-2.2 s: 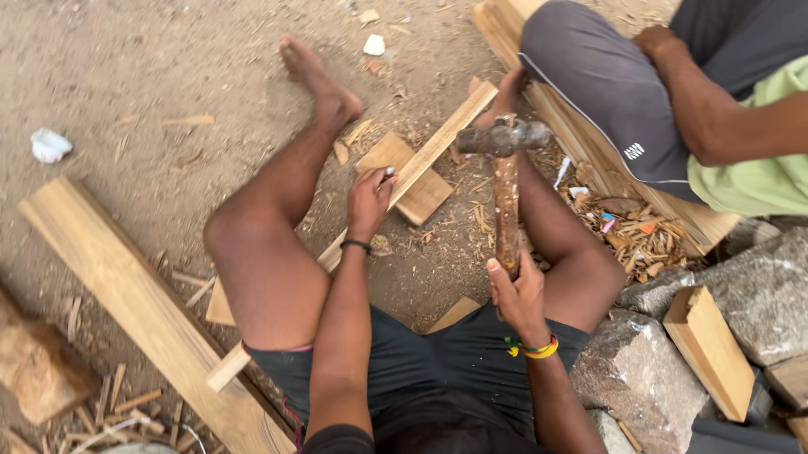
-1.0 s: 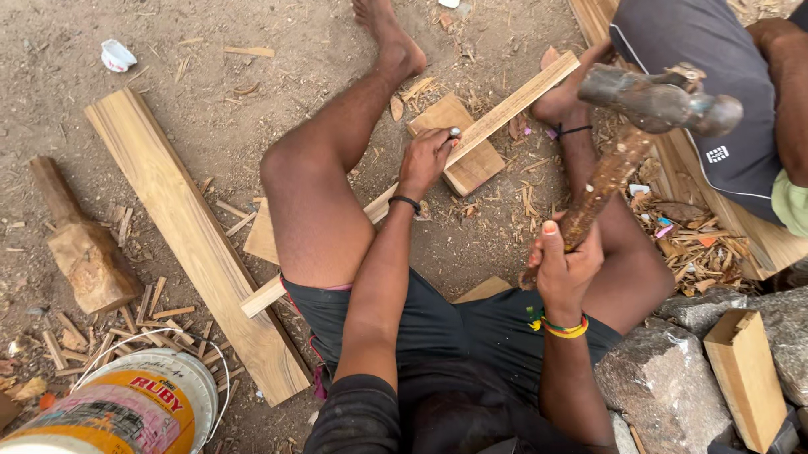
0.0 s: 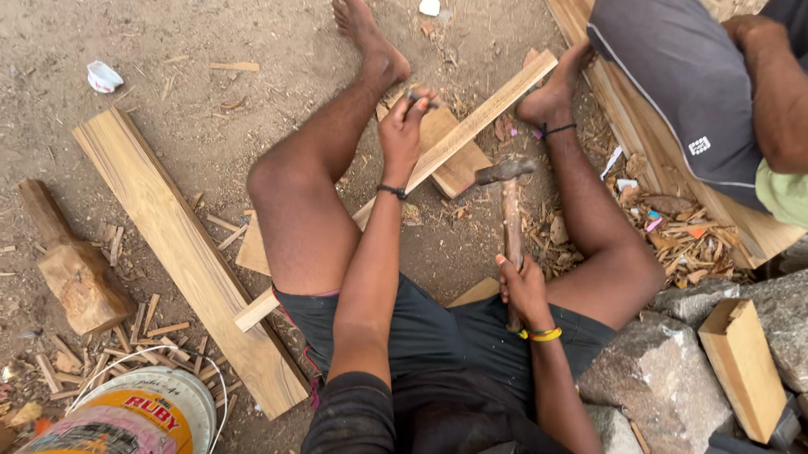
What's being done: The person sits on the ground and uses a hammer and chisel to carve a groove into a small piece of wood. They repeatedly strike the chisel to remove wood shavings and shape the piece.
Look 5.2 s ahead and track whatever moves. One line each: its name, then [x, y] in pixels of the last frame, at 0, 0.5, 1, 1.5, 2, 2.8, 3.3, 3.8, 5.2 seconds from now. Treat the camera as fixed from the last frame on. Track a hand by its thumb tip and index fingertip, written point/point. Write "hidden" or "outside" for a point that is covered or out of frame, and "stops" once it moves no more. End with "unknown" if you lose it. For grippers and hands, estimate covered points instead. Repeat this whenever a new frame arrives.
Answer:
ball-peen hammer with wooden handle: [511, 217] [502, 217] [490, 215] [472, 223] [471, 222] [464, 231] [472, 232] [474, 230] [631, 143]
small metal chisel: [418, 100] [435, 118] [444, 112] [395, 54] [414, 148] [428, 136] [453, 119] [454, 127] [466, 132]
long narrow wooden strip: [422, 168] [422, 168] [422, 168] [422, 168] [459, 170] [463, 155] [448, 163] [469, 136] [446, 138]
left hand: [424, 103]/[428, 92] [445, 120]/[450, 111] [448, 115]/[452, 102] [398, 64]/[395, 58] [424, 157]/[416, 146] [443, 162]/[427, 140] [454, 125]/[456, 114] [457, 130]/[460, 120] [464, 137]/[470, 126]
right hand: [499, 255]/[504, 261] [495, 247]/[499, 253] [487, 252]/[494, 262] [471, 257]/[478, 266] [469, 256]/[479, 263] [459, 268]/[471, 274] [469, 267]/[484, 266] [469, 265]/[482, 266] [574, 196]/[580, 190]

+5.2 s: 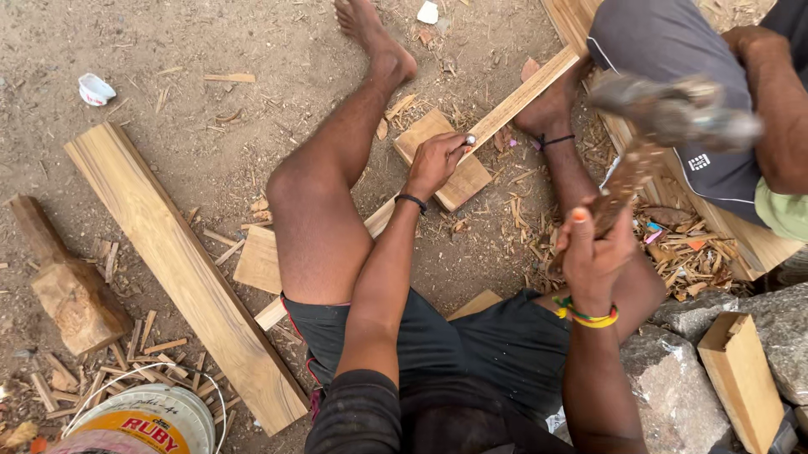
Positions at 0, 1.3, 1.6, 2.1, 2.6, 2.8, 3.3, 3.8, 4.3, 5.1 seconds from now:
ball-peen hammer with wooden handle: [638, 158] [506, 177] [552, 173] [614, 146] [562, 140] [498, 164] [727, 214] [508, 169] [698, 191] [550, 166]
small metal chisel: [467, 141] [468, 142] [440, 128] [451, 142] [457, 138] [452, 143] [459, 140] [456, 143] [459, 144] [450, 135]
left hand: [465, 146]/[470, 135] [466, 145]/[473, 135] [450, 136]/[454, 129] [453, 147]/[454, 136] [456, 146]/[460, 133] [451, 144]/[456, 132] [458, 146]/[463, 136] [456, 146]/[461, 134] [459, 151]/[462, 142] [449, 144]/[450, 134]
right hand: [580, 210]/[586, 204] [518, 207]/[539, 208] [533, 214]/[537, 223] [565, 199]/[565, 205] [536, 187]/[551, 187] [505, 202]/[524, 201] [658, 218]/[652, 203] [517, 209]/[535, 207] [641, 207]/[633, 201] [529, 213]/[530, 223]

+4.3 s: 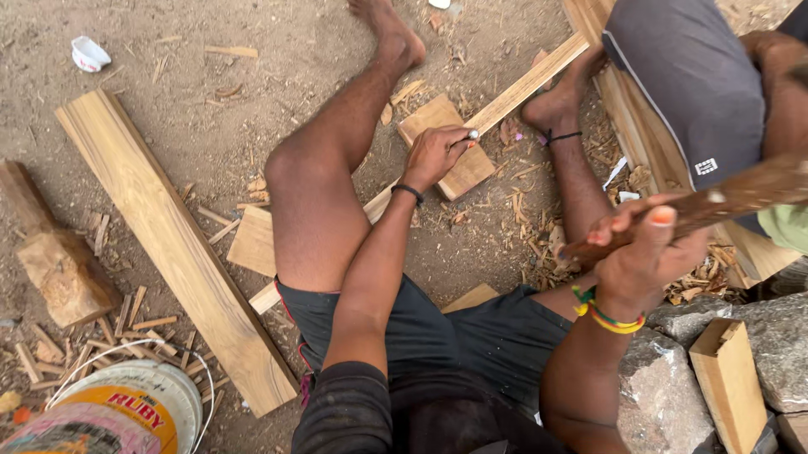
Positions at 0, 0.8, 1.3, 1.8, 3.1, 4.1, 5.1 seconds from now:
ball-peen hammer with wooden handle: [720, 199] [563, 164] [732, 147] [532, 163] [747, 162] [514, 217] [483, 223]
small metal chisel: [470, 136] [461, 125] [458, 124] [451, 120] [464, 133] [450, 112] [432, 127]
long narrow wooden strip: [467, 139] [467, 139] [467, 139] [467, 139] [467, 139] [467, 139] [460, 166]
left hand: [469, 143]/[472, 134] [459, 135]/[461, 125] [457, 132]/[461, 121] [456, 131]/[460, 121] [465, 138]/[468, 128] [444, 113]/[445, 102] [440, 129]/[437, 119]
right hand: [658, 211]/[649, 206] [538, 211]/[538, 222] [630, 198]/[621, 190] [522, 209]/[535, 211] [646, 196]/[637, 194] [499, 237]/[501, 243] [473, 239]/[478, 249]

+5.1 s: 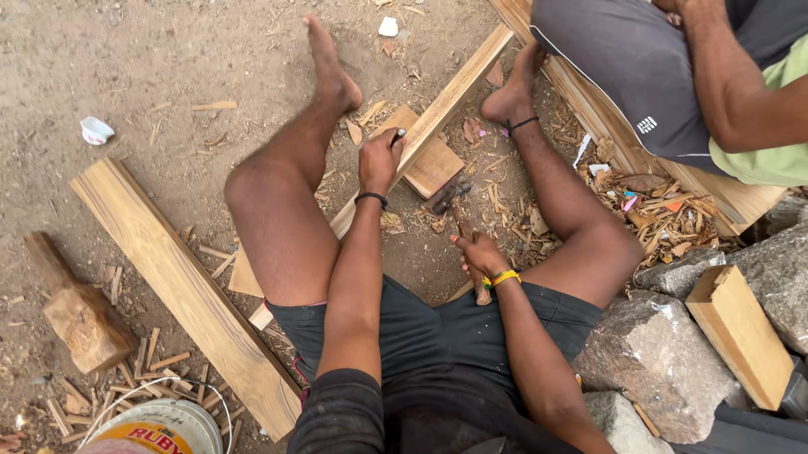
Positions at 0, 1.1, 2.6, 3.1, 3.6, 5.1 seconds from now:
ball-peen hammer with wooden handle: [462, 221] [470, 223] [601, 72] [480, 128] [611, 100] [497, 132]
small metal chisel: [396, 136] [406, 132] [416, 127] [411, 125] [417, 128] [401, 128]
long narrow wooden strip: [404, 156] [392, 156] [395, 139] stops
left hand: [403, 136]/[400, 128] [411, 135]/[411, 129] [418, 135]/[418, 126] [415, 132]/[416, 124] [417, 136]/[418, 129] [406, 133]/[407, 127]
right hand: [455, 236]/[462, 246] [463, 232]/[464, 234] [531, 115]/[558, 95] [480, 164]/[492, 156] [533, 137]/[558, 121] [486, 172]/[497, 169]

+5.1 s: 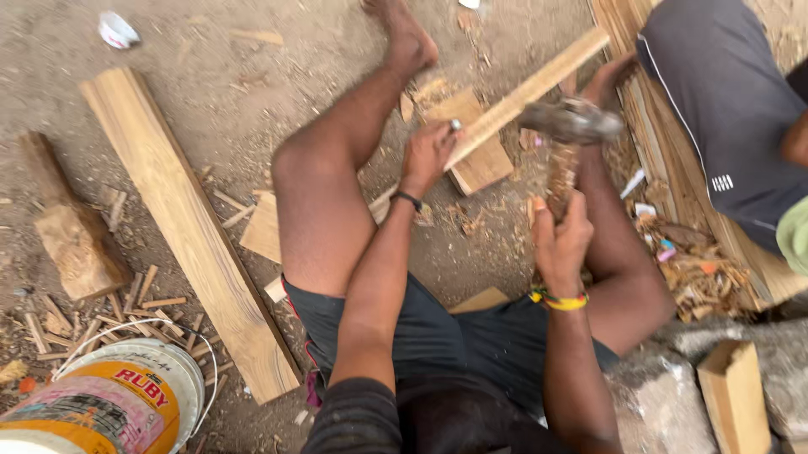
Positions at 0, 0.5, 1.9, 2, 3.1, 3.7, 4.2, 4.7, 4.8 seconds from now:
ball-peen hammer with wooden handle: [563, 161] [734, 206] [499, 156] [517, 162] [522, 176] [490, 223] [485, 225] [478, 227] [476, 230]
small metal chisel: [452, 127] [461, 130] [459, 140] [454, 132] [464, 140] [445, 128] [457, 126] hidden hidden
long narrow wooden strip: [454, 151] [454, 151] [454, 151] [454, 151] [485, 132] [471, 150] [480, 149] [486, 134] [480, 134]
left hand: [457, 134]/[459, 128] [462, 137]/[463, 127] [460, 145]/[461, 134] [457, 141]/[458, 131] [466, 145]/[469, 136] [450, 130]/[441, 129] [466, 155]/[446, 132] [476, 140]/[457, 119] [474, 139]/[456, 120]
right hand: [540, 200]/[553, 200] [639, 198]/[671, 185] [509, 195]/[527, 185] [519, 198]/[536, 190] [517, 212]/[532, 205] [480, 231]/[480, 235] [471, 236]/[474, 245] [465, 240]/[468, 246] [466, 240]/[470, 248]

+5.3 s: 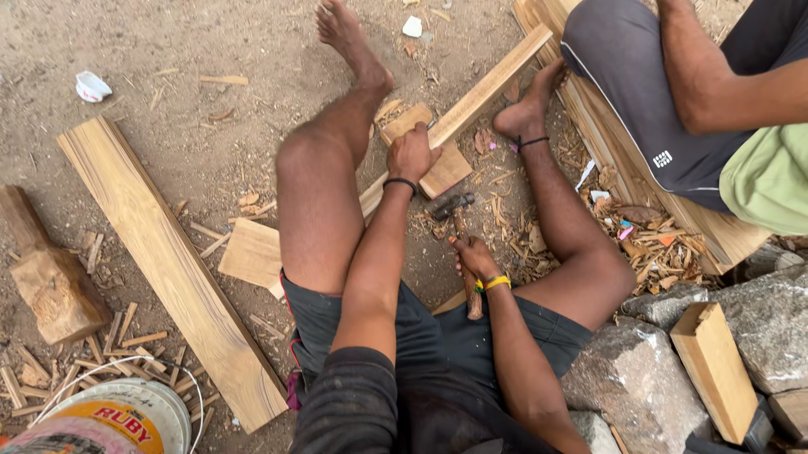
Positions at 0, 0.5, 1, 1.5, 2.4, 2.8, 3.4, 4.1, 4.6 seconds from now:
ball-peen hammer with wooden handle: [461, 230] [463, 230] [466, 233] [464, 237] [465, 230] [524, 190] [560, 154] [467, 155] [639, 135]
long narrow wooden strip: [429, 141] [425, 153] [434, 141] [416, 170] [424, 137] [417, 145] stops
left hand: [442, 148]/[421, 134] [427, 137]/[419, 134] [430, 146]/[424, 141] [420, 142]/[415, 136] [425, 147]/[425, 141] [419, 138]/[417, 133] [428, 146]/[426, 138] [424, 149]/[427, 140] [431, 147]/[432, 140]
right hand: [451, 240]/[456, 247] [454, 239]/[459, 248] [456, 240]/[458, 248] [454, 245]/[459, 256] [450, 248]/[456, 249] [492, 232]/[500, 226] [515, 216]/[526, 209] [483, 206]/[498, 199] [558, 177]/[573, 167]

